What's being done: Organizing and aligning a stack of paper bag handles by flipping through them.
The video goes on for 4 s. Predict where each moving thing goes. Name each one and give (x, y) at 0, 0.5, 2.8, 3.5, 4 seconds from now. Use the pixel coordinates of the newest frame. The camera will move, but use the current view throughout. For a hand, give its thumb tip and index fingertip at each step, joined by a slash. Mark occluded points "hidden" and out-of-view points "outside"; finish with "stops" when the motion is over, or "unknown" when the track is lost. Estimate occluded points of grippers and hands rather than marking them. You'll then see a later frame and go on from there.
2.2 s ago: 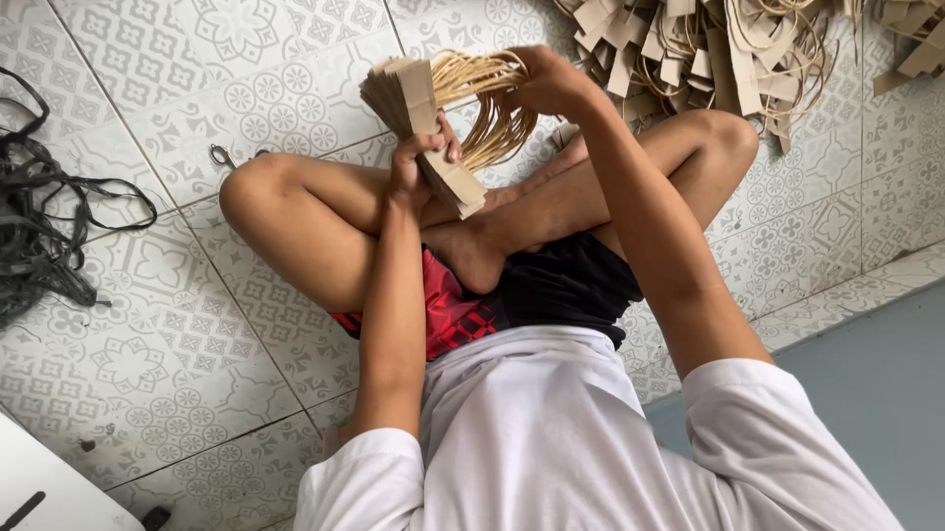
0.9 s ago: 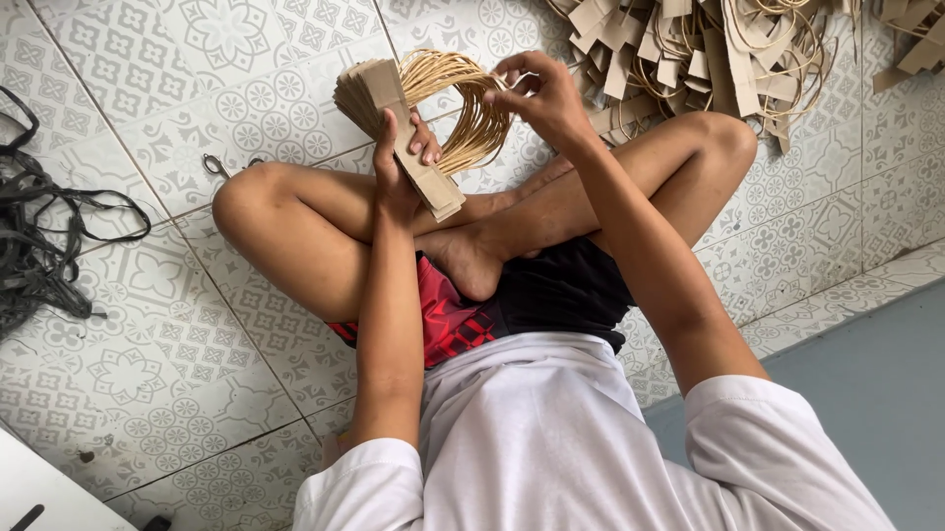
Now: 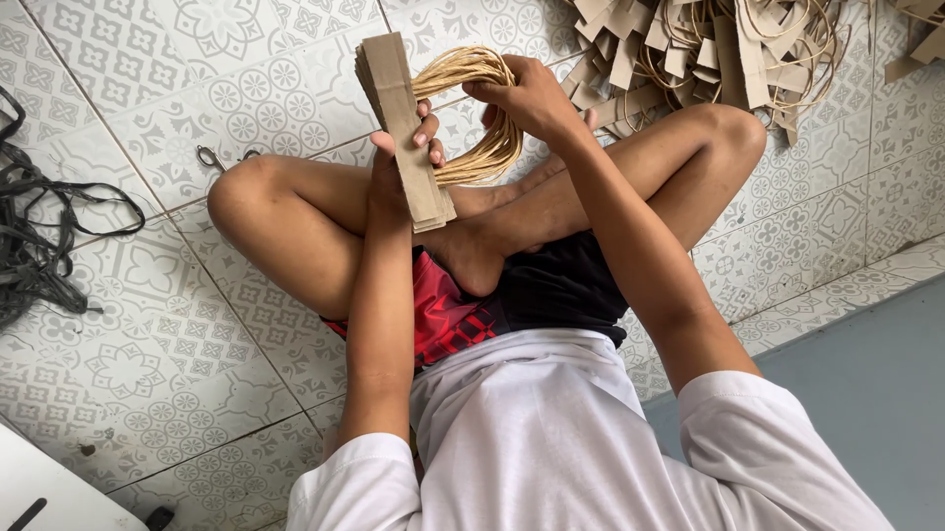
stack of paper bag handles: (421, 128) (440, 131) (465, 160) (428, 140) (422, 151)
left hand: (372, 141)/(423, 112) (428, 151)/(456, 120) (504, 186)/(497, 169) (423, 153)/(435, 126) (402, 151)/(424, 144)
right hand: (469, 89)/(480, 94) (484, 114)/(472, 69) outside (476, 98)/(476, 3) (496, 125)/(475, 82)

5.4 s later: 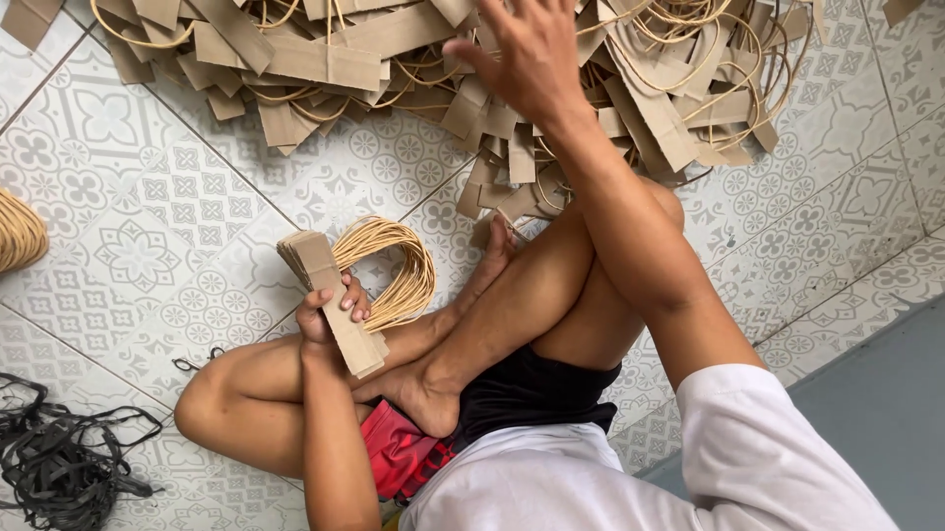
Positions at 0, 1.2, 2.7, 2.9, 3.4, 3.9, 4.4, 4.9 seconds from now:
stack of paper bag handles: (347, 292) (328, 289) (305, 288) (313, 261) (317, 246) (313, 259) (328, 257) (303, 289)
paper bag handle: hidden (424, 165) (297, 281) (305, 261) (310, 244) (309, 256) hidden hidden
paper bag handle: hidden hidden hidden hidden (382, 35) (414, 132) (317, 260) (299, 273)
left hand: (328, 293)/(344, 283) (318, 296)/(331, 270) (314, 285)/(322, 255) (305, 281)/(316, 246) (311, 271)/(319, 236) (311, 279)/(316, 245) (330, 272)/(333, 238) (331, 286)/(326, 256)
right hand: (441, 37)/outside (456, 203)/(448, 203) (344, 337)/(324, 315) (371, 240)/(356, 230) (426, 70)/(404, 29) (443, 173)/(431, 141) (344, 324)/(331, 295) (332, 332)/(323, 308)

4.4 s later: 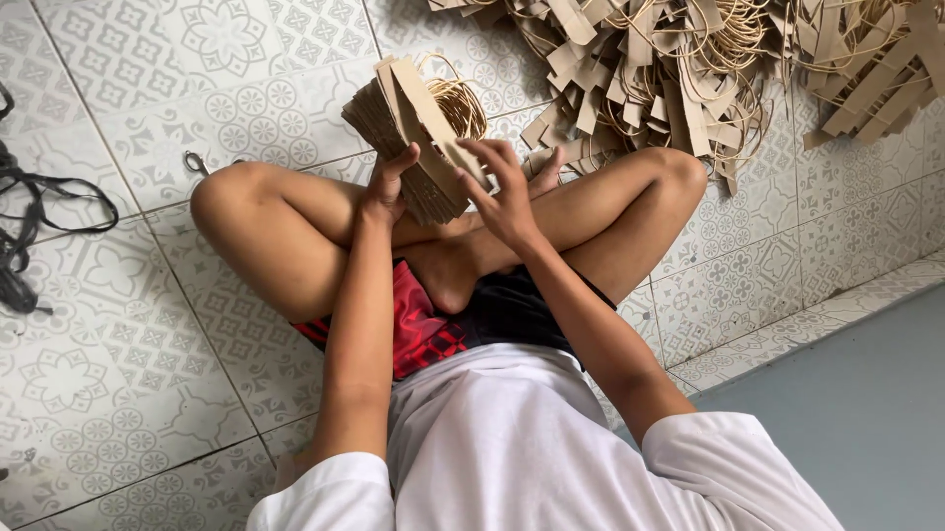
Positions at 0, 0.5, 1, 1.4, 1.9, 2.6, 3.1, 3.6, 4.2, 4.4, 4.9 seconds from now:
stack of paper bag handles: (412, 137) (407, 138) (417, 149) (420, 146) (423, 151) (420, 136) (416, 135) (400, 137) (404, 131) (389, 124) (365, 122)
paper bag handle: (430, 118) (413, 119) (434, 142) (437, 150) hidden hidden hidden hidden hidden hidden hidden
paper bag handle: hidden hidden hidden hidden hidden outside outside (456, 88) (412, 124) (394, 117) (364, 116)
left hand: (418, 145)/(416, 127) (429, 148)/(423, 128) (436, 159)/(436, 131) (434, 156)/(435, 128) (429, 158)/(435, 136) (412, 140)/(418, 125) (407, 137)/(412, 122) (406, 137)/(399, 119) (422, 139)/(414, 118) (400, 128)/(396, 116) (353, 113)/(374, 117)
right hand: (454, 171)/(459, 138) (430, 180)/(427, 157) (401, 124)/(400, 59) (402, 119)/(400, 57) (404, 114)/(403, 68) (549, 31)/outside (559, 32)/outside (467, 150)/(473, 109) (427, 193)/(430, 153) (417, 213)/(420, 136) (418, 183)/(401, 151)

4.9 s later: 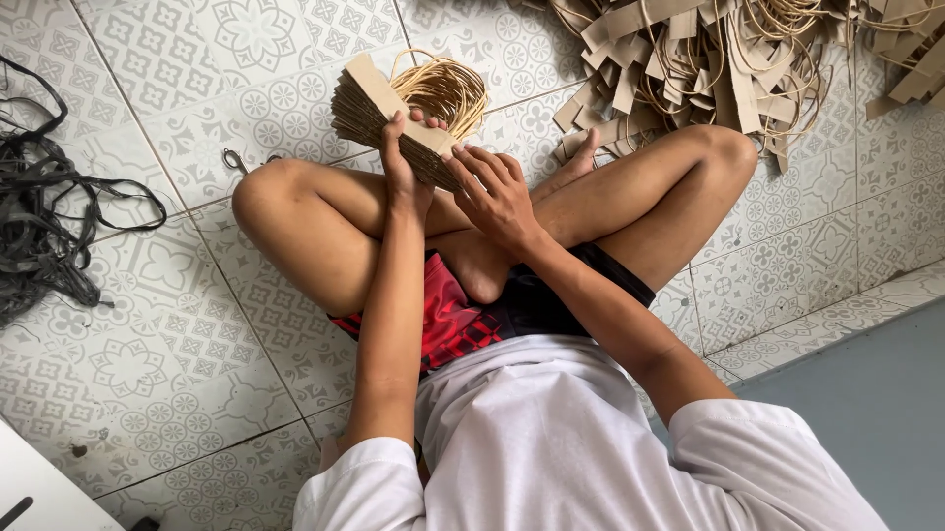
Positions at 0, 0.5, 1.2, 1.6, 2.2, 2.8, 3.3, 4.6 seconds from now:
stack of paper bag handles: (406, 121) (412, 118) (409, 123) (420, 142) (437, 152) (453, 150) (449, 153) (456, 157)
paper bag handle: hidden hidden hidden (651, 19) (649, 11) (554, 49) (457, 159) (460, 164)
left hand: (394, 112)/(414, 114) (387, 117)/(407, 121) (390, 124)/(397, 110) (402, 138)/(413, 121) (419, 141)/(437, 134) (436, 152)/(452, 136) (429, 159)/(457, 147) (451, 175)/(465, 137)
right hand: (459, 181)/(442, 152) (457, 171)/(444, 164) (512, 121)/(516, 88) (639, 46)/(656, 37) (658, 74)/(659, 67) (603, 88)/(605, 88) (512, 166)/(506, 168) (502, 137)/(497, 112)

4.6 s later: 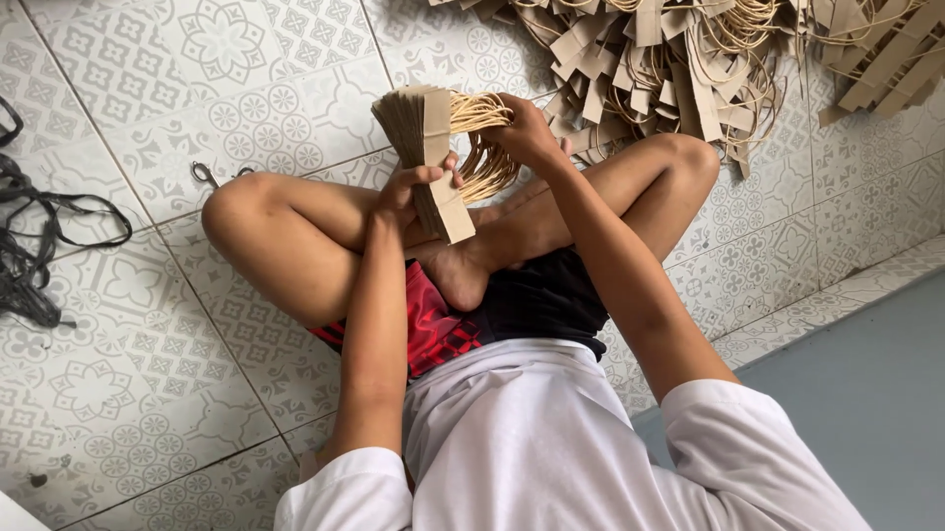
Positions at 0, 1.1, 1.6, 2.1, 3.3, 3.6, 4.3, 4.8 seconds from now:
stack of paper bag handles: (439, 155) (399, 113) (400, 124) (406, 138) (388, 139) (385, 138) (387, 125) (392, 120)
paper bag handle: hidden hidden hidden hidden hidden hidden (514, 33) (587, 44)
pile of loose paper bag handles: (650, 62) hidden hidden (617, 14) hidden hidden (592, 54) (592, 54)
left hand: (435, 173)/(447, 136) (394, 129)/(397, 103) (390, 137)/(392, 107) (385, 149)/(395, 119) (372, 153)/(376, 125) (369, 147)/(375, 118) (370, 139)/(376, 109) (388, 150)/(387, 103)

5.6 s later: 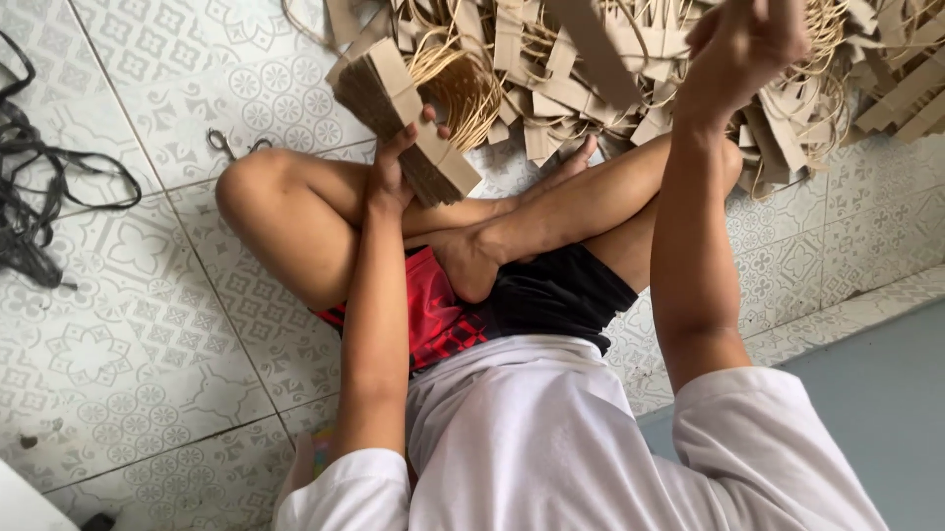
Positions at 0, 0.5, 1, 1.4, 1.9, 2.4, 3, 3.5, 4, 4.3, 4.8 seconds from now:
paper bag handle: (598, 47) (450, 115) (431, 120) (427, 127) (421, 115) hidden hidden hidden hidden hidden hidden
paper bag handle: hidden hidden hidden hidden (581, 121) (445, 100) (432, 107) (393, 93) (397, 93) (392, 96) (409, 99)
left hand: (417, 130)/(417, 96) (421, 129)/(425, 104) (420, 129)/(439, 101) (409, 130)/(436, 112) (414, 133)/(428, 100) (423, 131)/(426, 113) (434, 136)/(432, 110) (389, 113)/(406, 102) (384, 129)/(410, 110) (393, 128)/(399, 99) (425, 132)/(418, 101)
right hand: outside (554, 73)/(533, 75) (453, 144)/(458, 124) (531, 95)/(514, 95) (691, 65)/(674, 47) (448, 121)/(467, 68) (443, 132)/(433, 99) (416, 190)/(427, 128) (419, 198)/(431, 144) (442, 189)/(454, 137) (570, 139)/(529, 80)

